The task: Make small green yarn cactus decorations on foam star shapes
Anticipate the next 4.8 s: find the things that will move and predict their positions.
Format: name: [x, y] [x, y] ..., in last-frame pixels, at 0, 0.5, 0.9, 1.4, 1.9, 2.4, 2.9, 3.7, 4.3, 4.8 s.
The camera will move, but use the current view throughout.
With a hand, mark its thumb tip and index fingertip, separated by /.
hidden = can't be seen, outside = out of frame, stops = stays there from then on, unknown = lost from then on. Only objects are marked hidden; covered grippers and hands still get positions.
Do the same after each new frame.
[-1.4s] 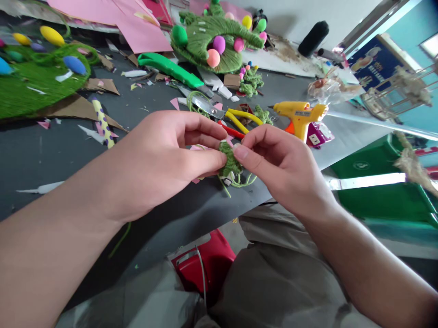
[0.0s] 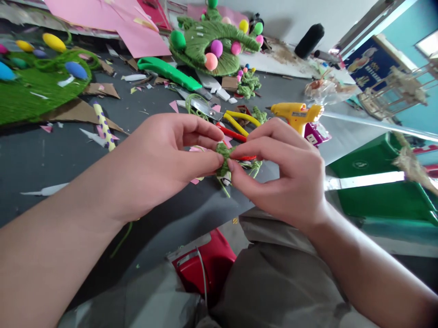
right hand: [239, 160]/[233, 163] [240, 158]/[233, 166] [251, 173]/[233, 167] [237, 160]/[239, 146] [232, 171]/[241, 154] [229, 172]/[238, 156] [225, 169]/[236, 156] [224, 165]/[236, 157] [224, 165]/[239, 159] [238, 149]/[236, 161]

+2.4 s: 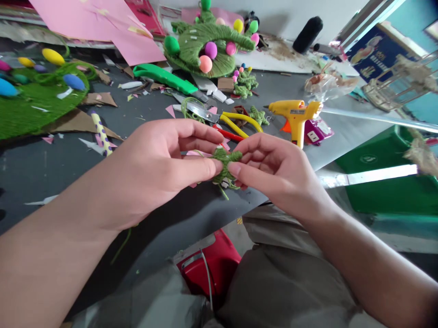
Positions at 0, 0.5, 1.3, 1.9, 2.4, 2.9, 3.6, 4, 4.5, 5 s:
small green yarn-wrapped star: [226, 166] [224, 166] [224, 166] [224, 167] [225, 167] [225, 167] [212, 143] [200, 177] [178, 183] [118, 170]
left hand: [226, 160]/[227, 141] [225, 158]/[224, 142] [225, 163]/[225, 142] [226, 165]/[227, 142] [227, 158]/[226, 141] [227, 160]/[228, 143] [212, 140]/[204, 117] [200, 183]/[182, 140] unknown
right hand: [224, 175]/[234, 159] [220, 172]/[232, 159] [218, 169]/[232, 160] [218, 170]/[235, 162] [231, 152]/[232, 164] [225, 156]/[233, 162] [260, 112]/[260, 151] [207, 226]/[190, 153] [191, 233]/[192, 161] [130, 216]/[143, 150]

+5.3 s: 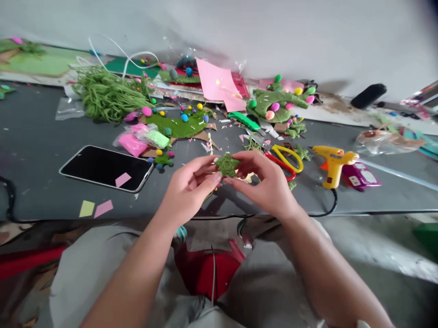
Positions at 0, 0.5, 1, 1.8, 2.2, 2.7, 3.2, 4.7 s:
small green yarn-wrapped star: [227, 166] [222, 168] [218, 164] [230, 166] [228, 167] [230, 167] [231, 168] hidden
left hand: [223, 175]/[220, 160] [221, 177]/[215, 161] [217, 177]/[211, 156] [231, 176]/[227, 159] [229, 177]/[225, 161] [231, 177]/[227, 161] [232, 177]/[226, 161] [238, 187]/[249, 181]
right hand: [227, 182]/[232, 160] [225, 190]/[224, 160] [272, 136]/[273, 150] [229, 171]/[234, 165] [229, 171]/[231, 167] [233, 162]/[232, 171] [238, 161]/[233, 174] [294, 171]/[292, 176]

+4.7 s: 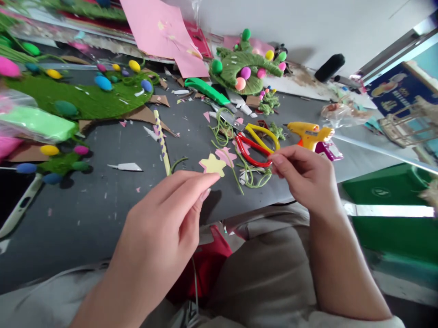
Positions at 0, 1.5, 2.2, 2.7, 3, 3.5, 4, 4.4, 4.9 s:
short green yarn scrap: [259, 178] [259, 178] [259, 178] [259, 178] [259, 178] [274, 170] [291, 147] [309, 92] [291, 114]
left hand: [203, 195]/[219, 182] [239, 198]/[257, 177] [228, 202]/[247, 193] [215, 181]/[223, 170] [228, 197]/[252, 176] [236, 203]/[247, 188] [277, 173]/[278, 142] [216, 146]/[216, 147] [191, 140]/[197, 133]
right hand: [274, 157]/[271, 163] [249, 200]/[249, 192] [273, 185]/[272, 181] [295, 142]/[295, 138] [290, 163]/[290, 145] [278, 174]/[276, 175] [288, 136]/[286, 131] [345, 60]/[340, 71] [291, 114]/[292, 123]

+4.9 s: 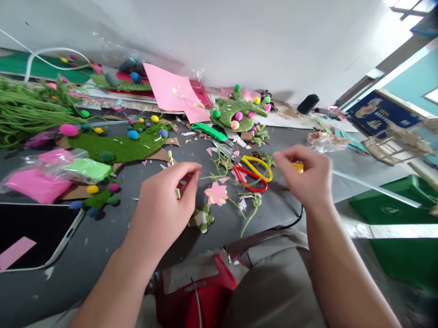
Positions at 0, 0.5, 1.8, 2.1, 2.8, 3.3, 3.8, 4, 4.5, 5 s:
long green yarn strand: [222, 163] [216, 169] [201, 168] [187, 150] [222, 152] [215, 170] [198, 151] [200, 143] [217, 180] [212, 161]
short green yarn scrap: [269, 160] [257, 164] hidden hidden hidden hidden hidden hidden hidden hidden
left hand: [199, 178]/[203, 171] [178, 160]/[180, 149] [180, 159]/[181, 159] [91, 141]/[92, 148] unknown
right hand: [274, 154]/[276, 159] [212, 164]/[214, 166] [218, 177]/[210, 176] [236, 157]/[229, 154] [253, 132]/[246, 128] [230, 168]/[219, 166] [246, 155]/[243, 155] [263, 140]/[259, 140] [223, 176]/[217, 175] [240, 158]/[238, 158]

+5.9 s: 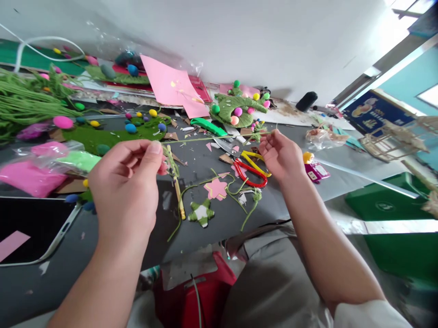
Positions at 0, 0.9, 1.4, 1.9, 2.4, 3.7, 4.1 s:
long green yarn strand: [195, 140] [190, 160] [193, 166] [150, 150] [139, 147] [207, 172] [211, 172]
left hand: [166, 147]/[161, 146] [184, 155]/[182, 154] [184, 167]/[187, 168] [135, 149]/[115, 153] [129, 136]/[126, 142] [203, 171]/[209, 173] [205, 169]/[210, 169]
right hand: [274, 127]/[273, 132] [222, 165]/[213, 143] [210, 167]/[209, 170] [247, 139]/[247, 145] [247, 140]/[247, 144] [242, 153]/[236, 152] [217, 172]/[215, 173]

